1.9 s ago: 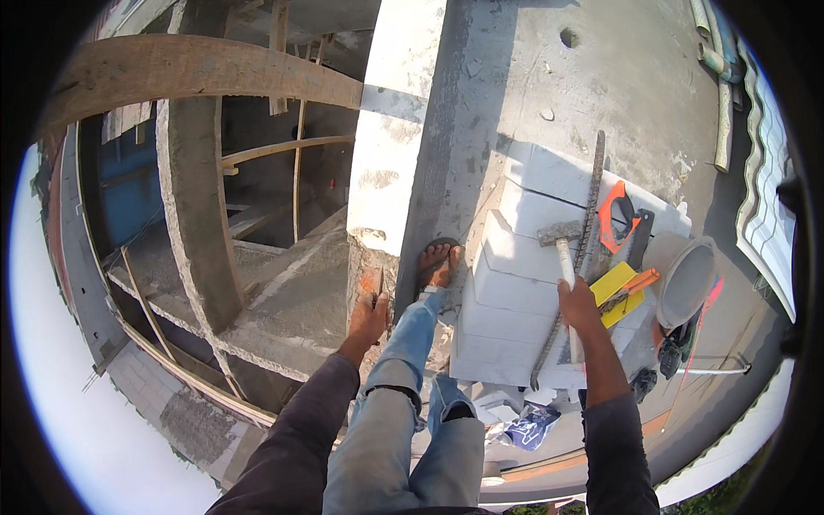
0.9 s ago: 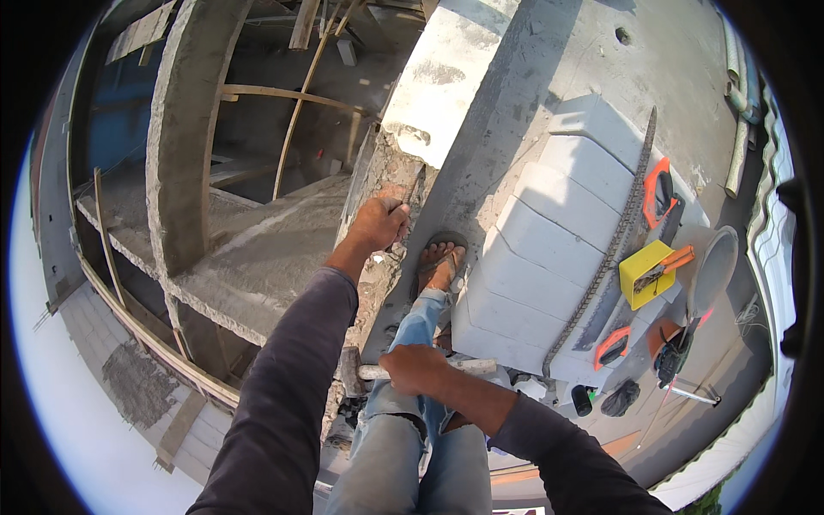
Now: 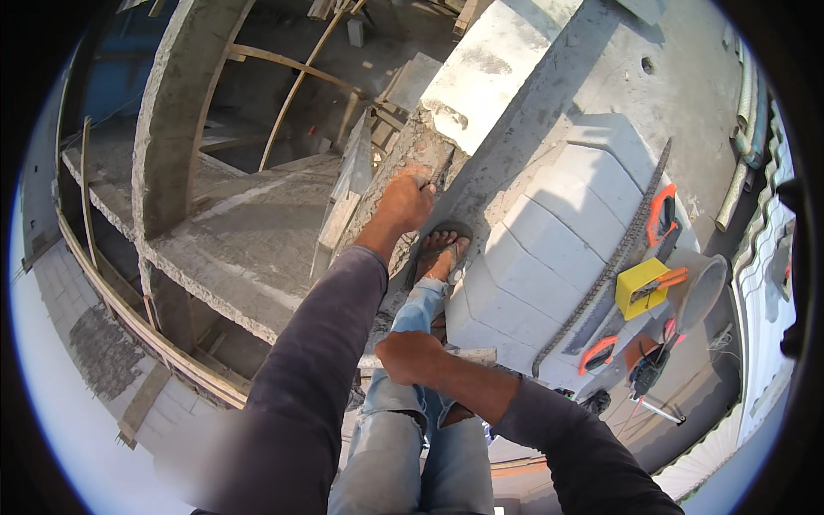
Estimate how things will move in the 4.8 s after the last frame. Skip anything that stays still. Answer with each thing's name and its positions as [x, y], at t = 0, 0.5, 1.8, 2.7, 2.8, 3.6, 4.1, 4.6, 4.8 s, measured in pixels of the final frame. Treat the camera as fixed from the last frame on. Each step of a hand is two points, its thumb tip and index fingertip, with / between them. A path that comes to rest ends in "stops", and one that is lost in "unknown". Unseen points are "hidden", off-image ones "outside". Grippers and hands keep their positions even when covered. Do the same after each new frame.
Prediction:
small sledgehammer with white handle: [412, 359] [420, 345] [399, 363] [452, 259] [464, 256] [595, 239] [591, 236] stops
small white plaster slab: [461, 107] [461, 107] [461, 107] [461, 107] [461, 107] [464, 98] [457, 99] [344, 275] [338, 302]
left hand: [431, 188]/[426, 196] [433, 188]/[424, 188] [431, 191]/[406, 172] [384, 181]/[375, 184] [401, 177]/[383, 171] [480, 137]/[452, 70] [469, 120]/[440, 100] [359, 287]/[333, 275] [349, 311]/[337, 309]
right hand: [400, 363]/[399, 349] [415, 355]/[414, 340] [401, 368]/[405, 355] [438, 262]/[442, 258] [457, 269]/[462, 264] [596, 253]/[597, 252] [594, 252]/[591, 252] [596, 257]/[595, 256] [602, 265]/[600, 262]

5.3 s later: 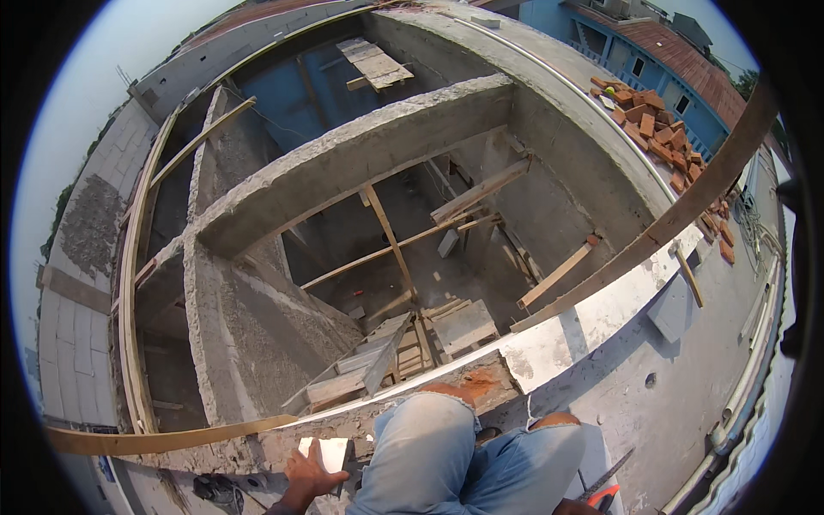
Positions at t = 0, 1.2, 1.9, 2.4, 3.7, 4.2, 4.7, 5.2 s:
small sledgehammer with white handle: hidden hidden outside [507, 422] [512, 413] [498, 411] [522, 400] [552, 402]
small white plaster slab: [324, 454] outside hidden hidden hidden hidden hidden hidden
left hand: [349, 477]/[312, 440] outside [341, 394]/[338, 378] [363, 405]/[362, 403] [521, 327]/[501, 299] [519, 319]/[491, 303] [534, 331]/[507, 309] [519, 319]/[490, 302]
right hand: [527, 489]/[529, 486] [528, 447]/[529, 448] [609, 513]/[596, 506] [520, 400]/[517, 408] [511, 398]/[510, 400] [499, 399]/[497, 397] [525, 388]/[527, 389] [546, 391]/[547, 392]

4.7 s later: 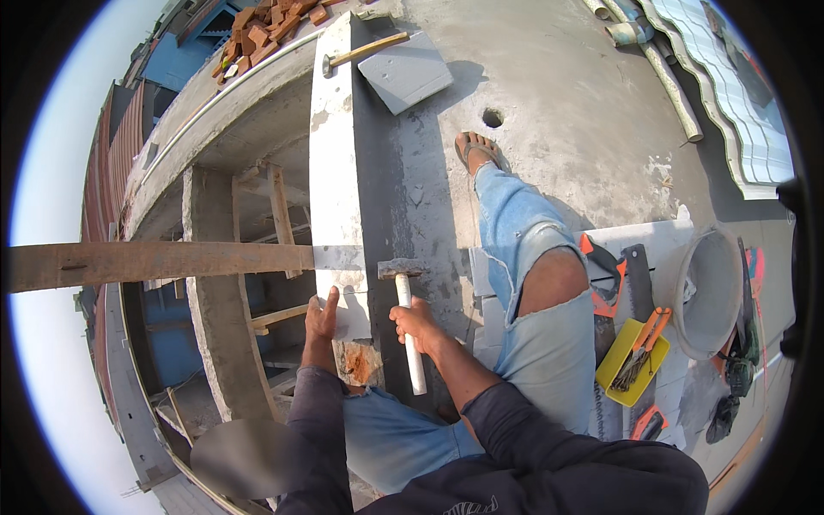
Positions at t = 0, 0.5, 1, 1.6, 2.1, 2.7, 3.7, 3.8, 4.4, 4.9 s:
small sledgehammer with white handle: [408, 318] [424, 287] [400, 319] [417, 321] [430, 315] [398, 321] [407, 323] [411, 320] [432, 316] [414, 319]
left hand: [336, 288]/[324, 295] [330, 292]/[322, 302] [324, 292]/[329, 299] [317, 293]/[328, 300] [315, 293]/[328, 300] [314, 294]/[327, 301] [320, 296]/[333, 300] stops
right hand: [392, 314]/[399, 308] [402, 295]/[408, 291] [387, 315]/[392, 311] [401, 306]/[406, 302] [411, 300]/[417, 301] [387, 320]/[393, 315] [394, 318]/[401, 315] [398, 312]/[405, 310] [416, 298]/[423, 301] [403, 310]/[413, 309]

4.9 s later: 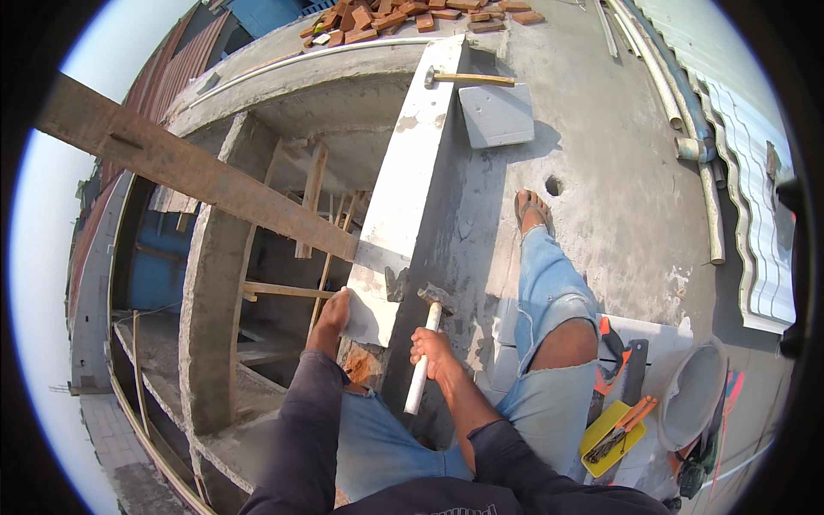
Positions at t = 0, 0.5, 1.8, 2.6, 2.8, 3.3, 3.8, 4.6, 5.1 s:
small sledgehammer with white handle: [426, 342] [410, 345] [436, 348] [426, 342] [418, 350] [417, 354] [421, 355] [461, 361] [461, 361]
white plaster slab with jagged edge: [369, 319] [369, 319] [369, 319] [369, 319] [369, 319] [368, 324] [364, 330] [368, 330] [355, 348]
left hand: [341, 286]/[350, 294] [341, 285]/[349, 294] [339, 280]/[344, 287] [340, 278]/[345, 290] [343, 279]/[345, 290] [345, 279]/[350, 291] [351, 280]/[350, 290] [385, 308]/[368, 311] [385, 326]/[373, 325]
right hand: [419, 331]/[428, 333] [395, 339]/[403, 336] [420, 331]/[427, 334] [410, 334]/[419, 337] [407, 338]/[418, 340] [407, 338]/[422, 341] [413, 339]/[429, 341] [402, 265]/[411, 271] [415, 254]/[422, 258]

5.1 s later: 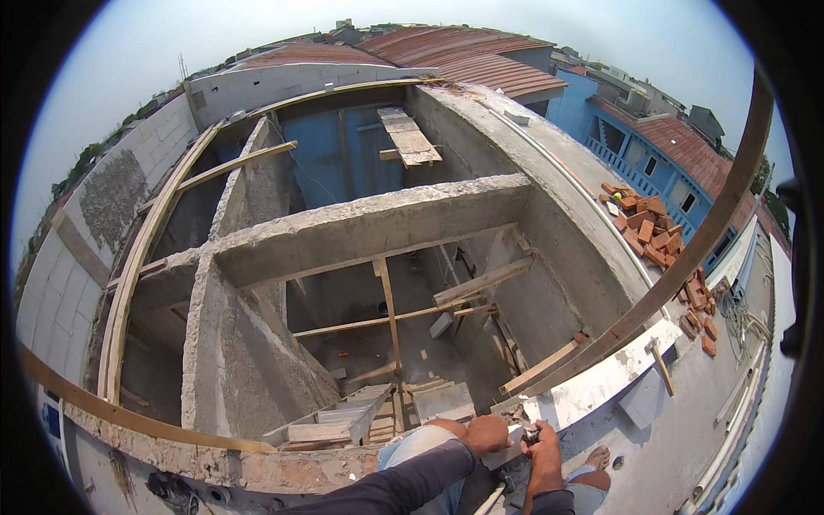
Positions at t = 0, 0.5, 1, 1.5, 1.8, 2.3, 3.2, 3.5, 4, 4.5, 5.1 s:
thin metal chisel: hidden hidden hidden hidden hidden hidden [403, 469] [401, 454] [547, 449] [508, 449] [500, 447]
white plaster slab with jagged edge: [505, 445] [435, 444] outside outside outside hidden hidden hidden hidden hidden hidden
left hand: [513, 447]/[499, 435] [428, 431]/[398, 428] outside outside outside [330, 474]/[321, 459] [381, 492]/[371, 471] [390, 471]/[386, 469] [535, 457]/[541, 432] [509, 440]/[539, 399] [514, 438]/[515, 402]
right hand: [539, 419]/[535, 424] [534, 405]/[530, 411] [536, 398]/[532, 403] [544, 394]/[541, 399] [550, 400]/[545, 405] [529, 422]/[527, 426] [465, 504]/[474, 501] [515, 472]/[518, 472] [536, 455]/[523, 458] [507, 454]/[503, 459] [498, 453]/[496, 458]

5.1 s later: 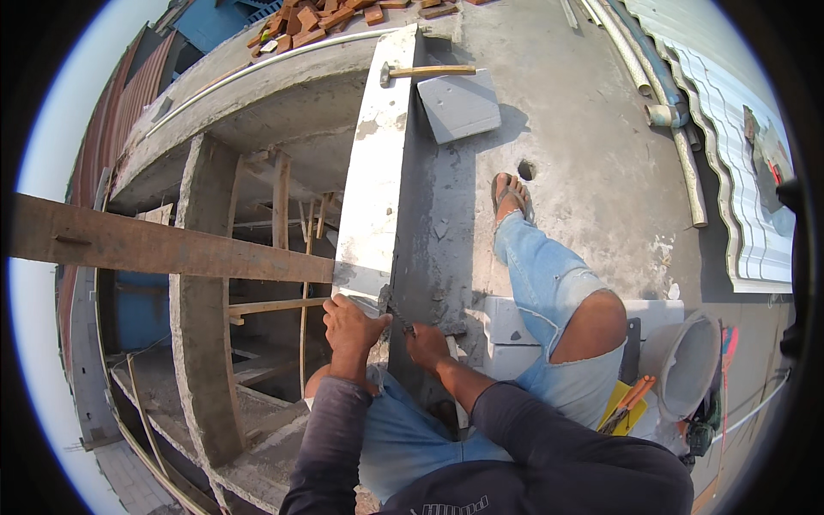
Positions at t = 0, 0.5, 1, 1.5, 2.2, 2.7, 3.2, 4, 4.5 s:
thin metal chisel: [403, 323] [404, 321] [407, 315] [413, 306] [414, 304] [415, 302] [416, 293] hidden hidden
large white plaster slab: [362, 286] [361, 287] [361, 285] [362, 285] [361, 284] [362, 286] [360, 284] [363, 268] [279, 463]
left hand: [385, 320]/[341, 303] [357, 289]/[359, 300] [361, 290]/[362, 301] [361, 289]/[363, 298] [363, 289]/[367, 304] [351, 285]/[367, 303] [354, 291]/[361, 311] [360, 279]/[355, 291] [278, 454]/[276, 436]
right hand: [405, 332]/[415, 330] [405, 337]/[417, 337] [411, 326]/[421, 329] [414, 316]/[425, 319] [419, 310]/[423, 308] [417, 314]/[426, 315] [414, 304]/[422, 301] [435, 322]/[444, 318] [455, 366]/[455, 356]

